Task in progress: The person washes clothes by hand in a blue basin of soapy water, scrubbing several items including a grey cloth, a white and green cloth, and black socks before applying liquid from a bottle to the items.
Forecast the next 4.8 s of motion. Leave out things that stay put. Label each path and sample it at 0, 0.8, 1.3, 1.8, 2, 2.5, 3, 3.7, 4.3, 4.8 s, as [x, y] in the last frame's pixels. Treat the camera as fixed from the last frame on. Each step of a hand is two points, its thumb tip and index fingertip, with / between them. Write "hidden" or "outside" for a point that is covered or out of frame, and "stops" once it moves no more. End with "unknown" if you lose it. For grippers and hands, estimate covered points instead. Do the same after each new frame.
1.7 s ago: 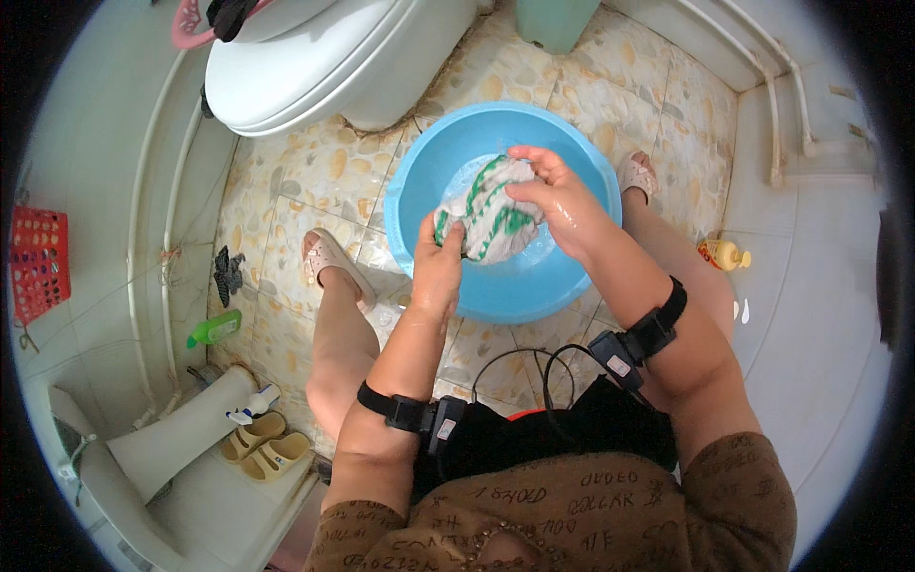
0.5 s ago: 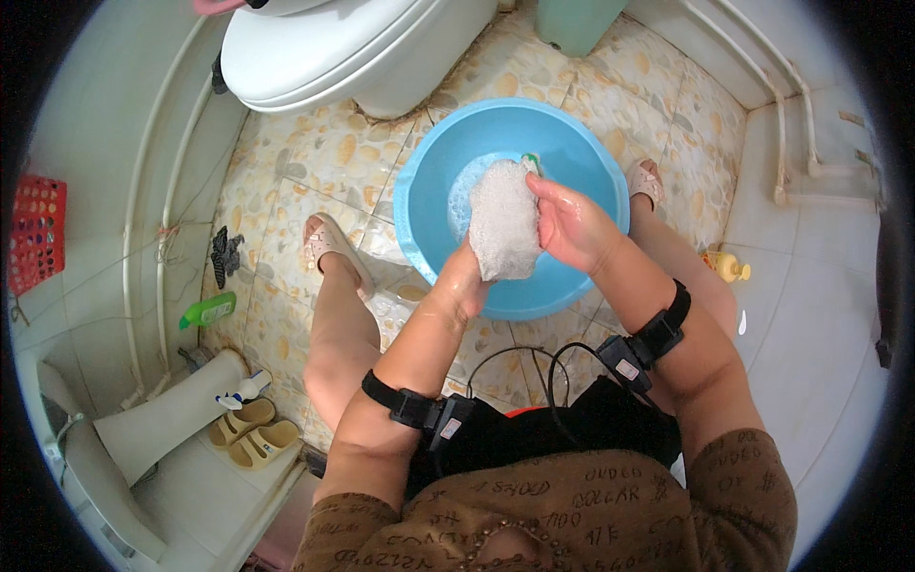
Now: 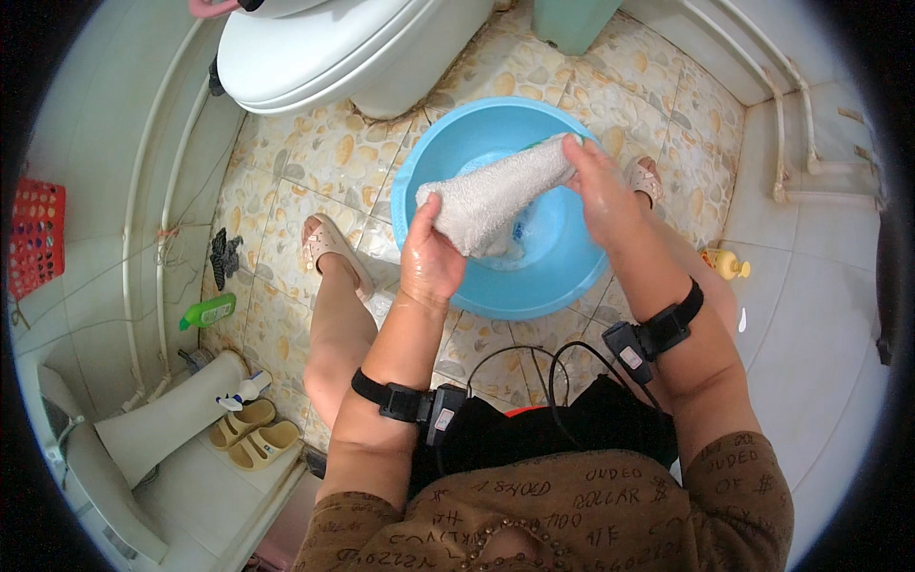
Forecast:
white cloth with green trim: [493, 197] [510, 237] [516, 192] [485, 232] [470, 221] [510, 241] [495, 214] [466, 231] [470, 248] [514, 228]
left hand: [431, 189]/[456, 174] [456, 239]/[438, 228] [470, 205]/[492, 215] [481, 224]/[497, 213] [457, 232]/[472, 232] [480, 236]/[506, 214] [461, 219]/[481, 216] [467, 242]/[478, 237] [459, 218]/[482, 219] [454, 211]/[509, 213]
right hand: [568, 138]/[555, 149] [562, 242]/[555, 222] [513, 193]/[501, 156] [482, 210]/[497, 205] [440, 291]/[454, 268] [554, 147]/[524, 174] [466, 239]/[466, 223] [445, 304]/[453, 281] [462, 298]/[464, 274] [546, 139]/[543, 143]

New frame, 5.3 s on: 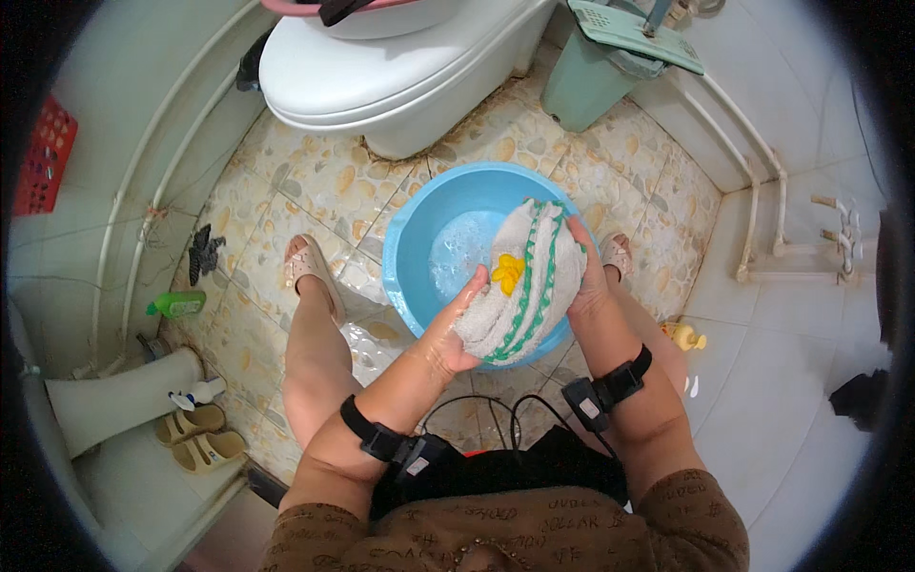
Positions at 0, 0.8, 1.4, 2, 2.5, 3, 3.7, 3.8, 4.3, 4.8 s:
white cloth with green trim: [523, 283] [516, 286] [501, 286] [493, 273] [435, 249] [352, 270] [408, 274] [419, 269] [374, 260] [417, 255]
blue plastic basin: [489, 260] [489, 260] [489, 260] [489, 260] [499, 258] [480, 226] [511, 239] [538, 245] [569, 257] [613, 209]
left hand: [475, 261]/[521, 266] [465, 283]/[528, 278] [517, 320]/[505, 284] [521, 303]/[484, 273] [451, 269]/[442, 255] [382, 269]/[382, 265] [432, 275]/[431, 266] [430, 269]/[433, 261] [395, 253]/[387, 257] [435, 255]/[434, 249]
right hand: [563, 212]/[527, 210] [585, 207]/[518, 194] [493, 238]/[483, 235] [490, 240]/[491, 236] [573, 278]/[587, 264] [543, 265]/[543, 261] [528, 219]/[543, 222] [541, 227]/[558, 230] [588, 236]/[604, 240] [677, 226]/[673, 227]

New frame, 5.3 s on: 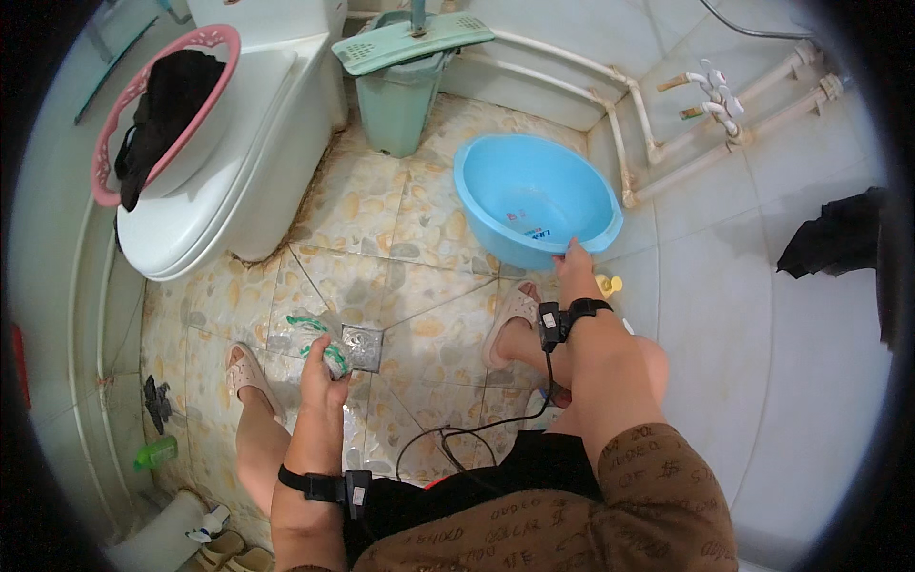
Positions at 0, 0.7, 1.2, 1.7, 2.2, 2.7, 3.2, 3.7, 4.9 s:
white cloth with green trim: [317, 343] [328, 338] [332, 329] [334, 308] [314, 317] [307, 279] [277, 339] [276, 355] [467, 215]
left hand: [324, 333]/[325, 331] [333, 328]/[337, 324] [344, 319]/[349, 315] [339, 328]/[358, 307] [304, 379]/[291, 347] [238, 400]/[243, 386] [245, 388]/[266, 363] [233, 406]/[252, 374] [234, 370]/[241, 356]
right hand: [571, 235]/[568, 235] [689, 93]/[721, 90] [732, 99]/[729, 92] [574, 108]/[567, 101] [303, 318]/[285, 297] [332, 246]/[299, 247] [297, 398]/[284, 346] [299, 366]/[274, 343] [515, 143]/[514, 122]

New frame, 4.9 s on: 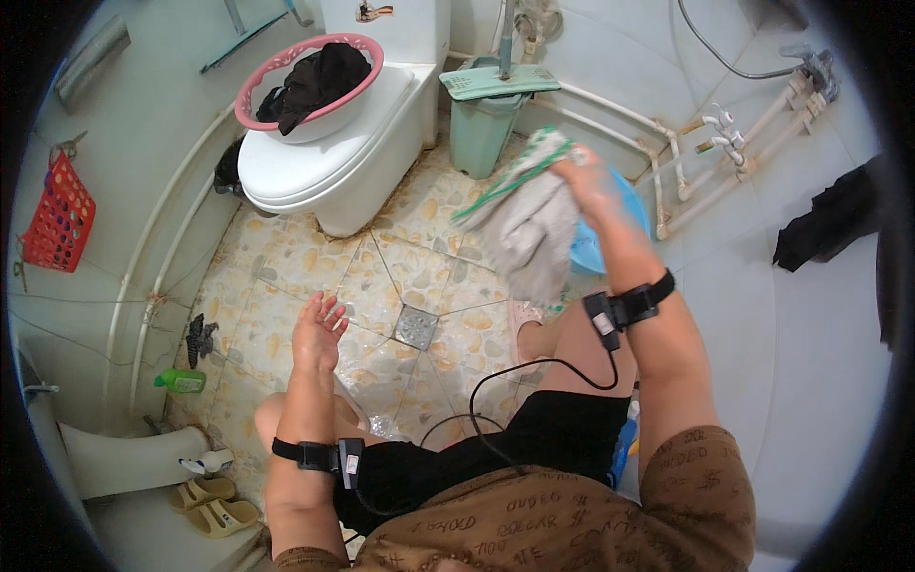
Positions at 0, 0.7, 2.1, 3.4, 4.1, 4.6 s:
white cloth with green trim: [526, 214] [566, 222] stops
black sock: hidden hidden [343, 293] [371, 279] [372, 291] [399, 282]
left hand: [313, 293]/[319, 289] [341, 276]/[345, 274] [323, 265]/[333, 265] [349, 267]/[383, 276] [356, 271]/[358, 282] [369, 268]/[373, 259]
right hand: [565, 156]/[565, 145] [417, 98]/[433, 55] [334, 302]/[343, 290] [361, 254]/[356, 253] [367, 256]/[366, 280] [461, 197]/[458, 179]

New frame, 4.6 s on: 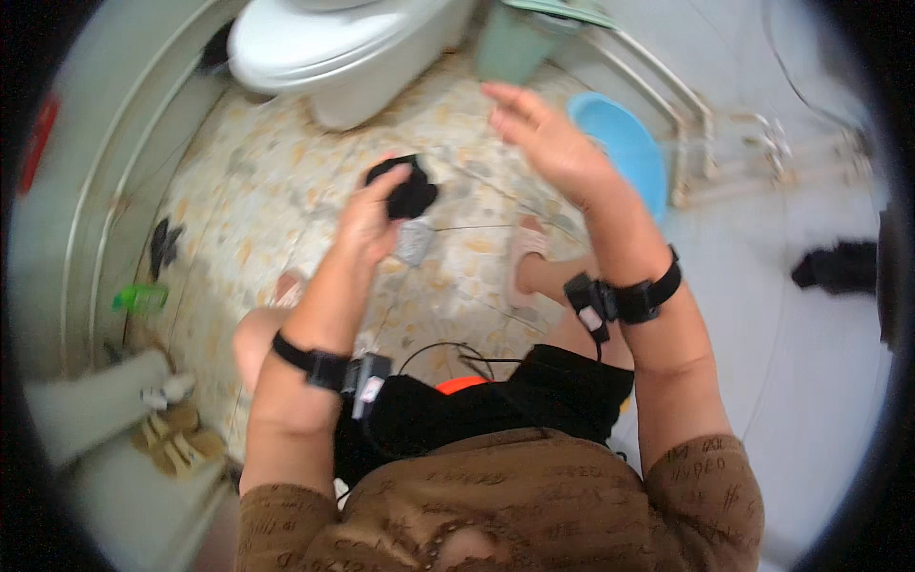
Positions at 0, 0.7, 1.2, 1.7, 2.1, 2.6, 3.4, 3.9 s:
black sock: [405, 187] [353, 198] [337, 209] [328, 227] [336, 200] [375, 223] [418, 276] [434, 279]
clear bottle with white pump: hidden hidden [629, 298] [622, 283] [618, 221] [458, 202] [425, 250] [421, 246]
left hand: [371, 167]/[374, 157] [342, 180]/[354, 177] [325, 193]/[337, 187] [339, 197]/[347, 194] [330, 186]/[333, 180] [371, 222]/[370, 208] [416, 276]/[411, 255] [430, 283]/[427, 260]
right hand: [519, 95]/[508, 75] [624, 279]/[630, 281] [617, 300]/[619, 303] [628, 290]/[638, 287] [647, 209]/[648, 199] [485, 199]/[470, 190] [435, 218]/[437, 225] [435, 219]/[435, 223]

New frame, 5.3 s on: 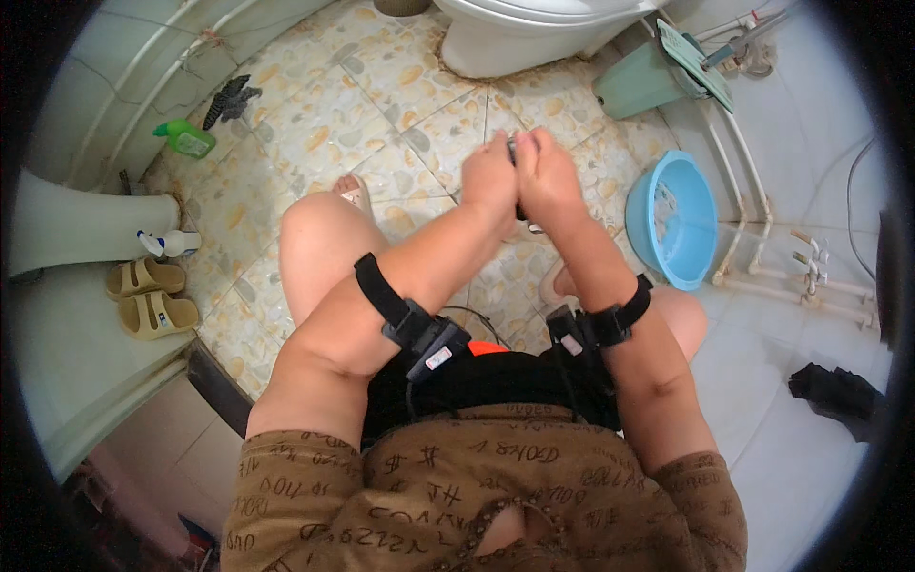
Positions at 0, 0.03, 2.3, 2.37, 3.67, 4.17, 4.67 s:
black sock: [513, 160] [501, 152] [533, 164] [549, 166] hidden [541, 196] [544, 171]
left hand: [493, 128]/[510, 145] [490, 129]/[508, 146] [508, 127]/[506, 142] [519, 133]/[506, 148] [528, 154]/[536, 167] [541, 152]/[552, 159] [553, 202]/[540, 182]
right hand: [518, 143]/[521, 152] [516, 151]/[519, 160] [580, 147]/[557, 163] [593, 139]/[571, 153] [503, 191]/[505, 188] [558, 145]/[546, 160] [579, 168]/[564, 152]

